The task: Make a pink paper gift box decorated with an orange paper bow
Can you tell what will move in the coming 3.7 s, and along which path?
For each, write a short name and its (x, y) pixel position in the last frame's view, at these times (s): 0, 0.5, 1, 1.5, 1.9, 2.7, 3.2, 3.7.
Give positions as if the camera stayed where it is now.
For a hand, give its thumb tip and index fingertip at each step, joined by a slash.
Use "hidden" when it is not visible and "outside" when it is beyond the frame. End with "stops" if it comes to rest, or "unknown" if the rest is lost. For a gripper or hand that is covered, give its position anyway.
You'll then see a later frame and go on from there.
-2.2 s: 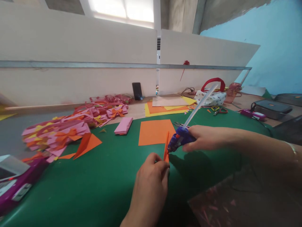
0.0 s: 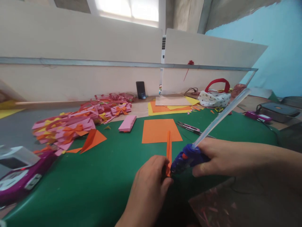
blue hot glue gun: (187, 158) (187, 149) (186, 144) (184, 139) (183, 131) (218, 111) (226, 123) (226, 123)
left hand: (164, 180)/(170, 172) (165, 180)/(170, 173) (167, 173)/(170, 171) (167, 173)/(170, 171) (166, 173)/(171, 171) (167, 170)/(172, 174) (158, 162)/(165, 163) (156, 153)/(158, 158)
right hand: (195, 175)/(188, 170) (192, 164)/(188, 160) unknown

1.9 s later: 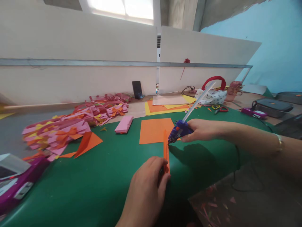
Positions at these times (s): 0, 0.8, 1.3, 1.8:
blue hot glue gun: (180, 131) (215, 109) (223, 120) (223, 120)
left hand: (165, 174)/(169, 172) (165, 171)/(171, 175) (155, 163)/(163, 164) (153, 154)/(155, 158)
right hand: (182, 142)/(178, 139) (213, 118)/(214, 116) (184, 131)/(173, 128) (180, 136)/(176, 141)

